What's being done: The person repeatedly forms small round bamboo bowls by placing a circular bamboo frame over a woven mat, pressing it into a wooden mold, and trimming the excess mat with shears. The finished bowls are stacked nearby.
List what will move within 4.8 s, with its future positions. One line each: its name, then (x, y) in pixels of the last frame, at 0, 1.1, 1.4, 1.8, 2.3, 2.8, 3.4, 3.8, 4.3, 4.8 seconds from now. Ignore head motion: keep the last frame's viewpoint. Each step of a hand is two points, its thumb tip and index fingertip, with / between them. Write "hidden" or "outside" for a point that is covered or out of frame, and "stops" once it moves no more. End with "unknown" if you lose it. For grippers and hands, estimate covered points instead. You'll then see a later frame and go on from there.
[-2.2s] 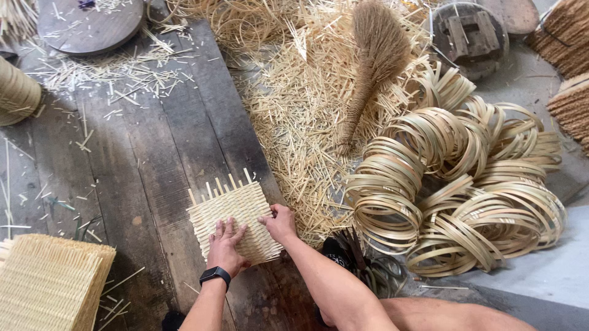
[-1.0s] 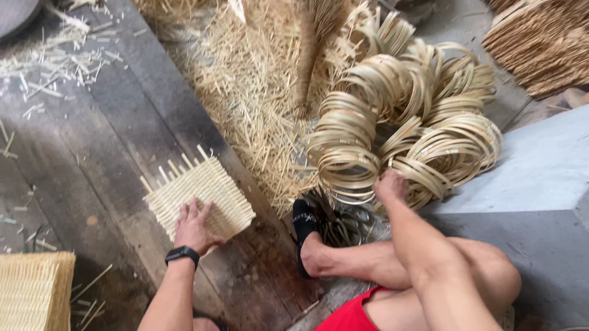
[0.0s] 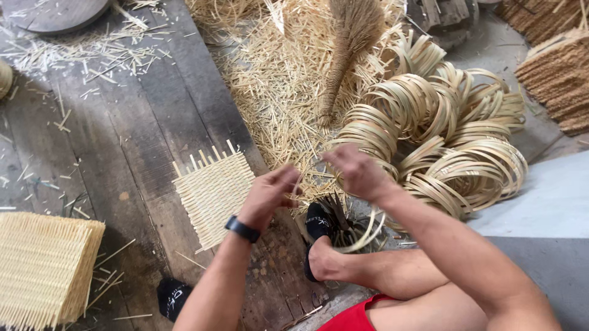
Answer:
bamboo ring: (342, 204) (285, 209) (291, 231) (301, 249) (239, 183) (250, 214) (236, 201) (236, 203) (222, 205) (227, 204)
left hand: (293, 177)/(292, 168) (240, 191)/(248, 184) (239, 177)/(267, 206) (242, 189)/(249, 224) (179, 190)/(195, 192) (208, 187)/(201, 202) (201, 204)/(196, 197) (206, 211)/(202, 207) (194, 212)/(187, 212) (202, 210)/(196, 210)
right hand: (350, 161)/(325, 157) (276, 174)/(274, 162) (262, 201)/(261, 193) (260, 210)/(266, 209) (290, 156)/(277, 169) (272, 165)/(287, 185) (266, 182)/(266, 178) (259, 183)/(259, 175) (241, 181)/(244, 180) (244, 182)/(247, 176)

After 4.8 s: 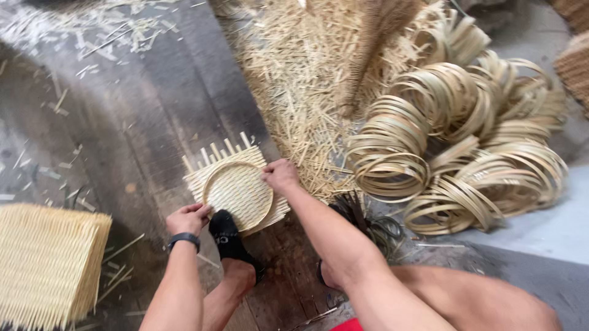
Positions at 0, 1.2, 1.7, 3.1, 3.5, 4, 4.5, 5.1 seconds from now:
woven bamboo mat: (237, 193) (243, 179) (241, 191) (247, 190) (248, 188) (251, 181) (258, 183) (261, 187)
bamboo ring: (238, 196) (255, 187) (254, 201) (250, 203) (249, 203) (254, 194) (262, 195) (264, 196)
round dark wooden mold: hidden hidden hidden (252, 200) (250, 200) (256, 192) (263, 192) (265, 194)
large metal shears: hidden hidden hidden (379, 242) (399, 241) (341, 204) (310, 182) (302, 174)
left hand: (211, 201)/(205, 201) (234, 166)/(233, 161) (233, 163)/(236, 170) (273, 209)/(240, 182) (275, 210)/(239, 183) (278, 202)/(254, 172) (286, 197)/(248, 177) (285, 209)/(259, 176)
right hand: (256, 174)/(259, 167) (248, 228)/(231, 205) (243, 165)/(242, 166) (384, 262)/(388, 253) (399, 254)/(402, 252) (337, 219)/(349, 213) (309, 187)/(327, 181) (313, 171)/(321, 165)

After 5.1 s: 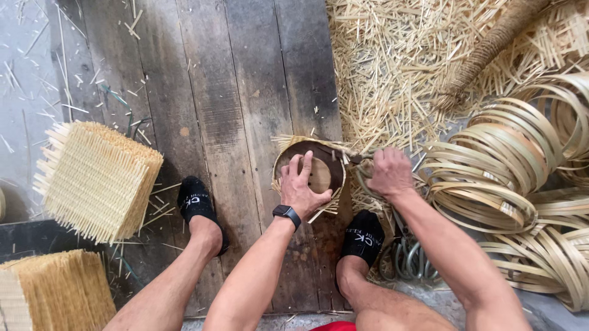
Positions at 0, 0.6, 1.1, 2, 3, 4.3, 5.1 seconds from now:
woven bamboo mat: (309, 172) (306, 174) (306, 179) (306, 174) (307, 177) (307, 185) (308, 189)
bamboo ring: (309, 175) (307, 177) (307, 180) (307, 175) (307, 179) (307, 186) (308, 189)
round dark wooden mold: (311, 173) (308, 176) (310, 180) (309, 173) (309, 180) (309, 186) (310, 190)
left hand: (327, 195)/(311, 153) (327, 193)/(304, 153) (320, 203)/(317, 160) (328, 189)/(307, 153) (318, 200)/(313, 156) (318, 211)/(329, 175) (304, 218)/(334, 192)
right hand: (371, 162)/(383, 159) (367, 160)/(382, 156) (374, 145)/(377, 147) (370, 164)/(384, 159) (376, 154)/(384, 158) (378, 155)/(380, 153) (364, 155)/(376, 155)

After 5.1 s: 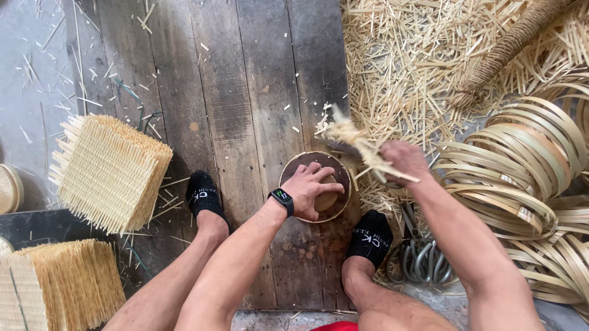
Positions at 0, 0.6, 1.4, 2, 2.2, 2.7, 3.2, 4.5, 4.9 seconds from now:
woven bamboo mat: (316, 186) (317, 188) (319, 191) (320, 192) (319, 197) (318, 188) (314, 190) (243, 116) (198, 72)
bamboo ring: (316, 187) (317, 188) (319, 191) (320, 192) (319, 197) (318, 188) (314, 190) (243, 116) (198, 72)
round dark wooden mold: (318, 188) (319, 189) (319, 195) (319, 194) (320, 199) (320, 188) (317, 188) (347, 190) (355, 194)
large metal shears: (363, 154) (357, 165) (408, 126) stops
left hand: (311, 215)/(342, 190) (314, 220)/(345, 195) (322, 158)/(317, 155) (293, 160)/(286, 155) (292, 190)/(288, 186) (291, 198)/(294, 197) (301, 204)/(300, 201) (259, 158)/(262, 152) (224, 106)/(225, 100)
right hand: (374, 153)/(386, 153) (375, 179)/(385, 164) (344, 182)/(349, 176) (347, 192)/(355, 195) (350, 195)/(354, 194) (351, 194)/(349, 193) (344, 196)/(351, 192) (367, 202)/(364, 190) (401, 191)/(382, 196)

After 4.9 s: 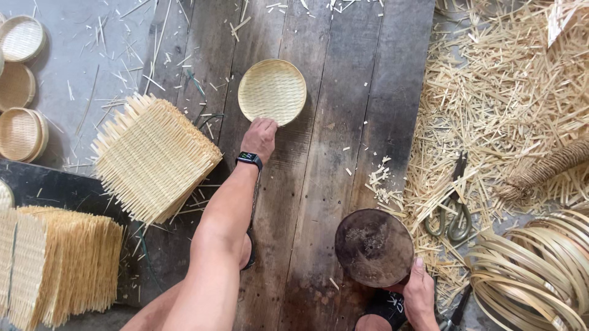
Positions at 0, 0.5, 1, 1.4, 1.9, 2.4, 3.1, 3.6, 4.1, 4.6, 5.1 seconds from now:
round dark wooden mold: (374, 247) (355, 222) (346, 216) (346, 216) hidden hidden hidden hidden hidden hidden hidden
woven bamboo mat: (156, 156) (159, 152) (159, 155) (184, 153) (344, 224) (344, 232) stops
bamboo ring: hidden hidden hidden hidden hidden hidden (401, 315) (382, 293) (356, 261) (354, 245) (342, 217)
left hand: (276, 125)/(279, 120) (199, 188)/(168, 157) (184, 185)/(173, 169) (212, 196)/(209, 184) (308, 218)/(295, 204) (281, 204)/(263, 183) (397, 224)/(397, 244) (356, 216)/(360, 240) (334, 203)/(329, 218) (310, 190)/(312, 208) (308, 201)/(304, 199)
right hand: (420, 258)/(397, 255) (376, 237)/(363, 238) (370, 249)/(360, 255) (389, 237)/(376, 239) (370, 231)/(372, 223) (483, 276)/(492, 277) (420, 275)/(423, 269) (372, 247)/(381, 234) (410, 232)/(389, 240) (424, 242)/(403, 251) (378, 216)/(382, 205)

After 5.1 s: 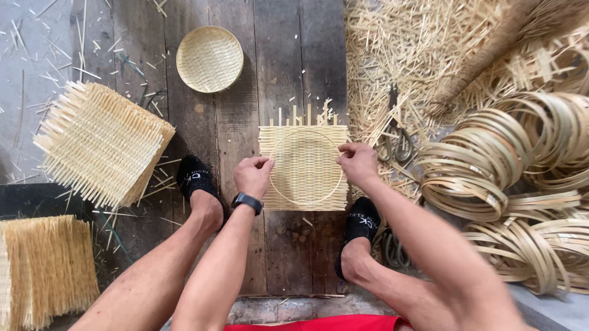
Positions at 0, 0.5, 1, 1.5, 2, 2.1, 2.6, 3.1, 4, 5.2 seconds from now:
round dark wooden mold: hidden hidden hidden hidden hidden hidden hidden hidden (298, 176) (310, 165)
large metal shears: (396, 128) (396, 128) (396, 128) (396, 128) (396, 128) (396, 128) (396, 128) (396, 128) (387, 126) (374, 173)
woven bamboo mat: (304, 167) (304, 167) (304, 167) (304, 167) (313, 156) (313, 156) (305, 163) (303, 168) (309, 170) (320, 154)
bamboo ring: (306, 167) (302, 168) (305, 169) (305, 174) (312, 173) (311, 173) (306, 175) (303, 176) (299, 177) (311, 165)
left hand: (272, 160)/(268, 159) (271, 163)/(263, 161) (273, 164)/(268, 159) (274, 163)/(269, 156) (306, 144)/(306, 141) (306, 144)/(306, 140) (304, 141)/(305, 142) (310, 157)/(302, 141) (317, 187)/(297, 153) (326, 185)/(317, 143)
right hand: (337, 158)/(339, 148) (333, 160)/(337, 153) (334, 159)/(338, 153) (318, 177)/(324, 146) (290, 210)/(291, 174) (290, 208)/(291, 173) (313, 152)/(312, 137) (334, 119)/(327, 123) (371, 143)/(380, 147) (365, 180)/(384, 169)

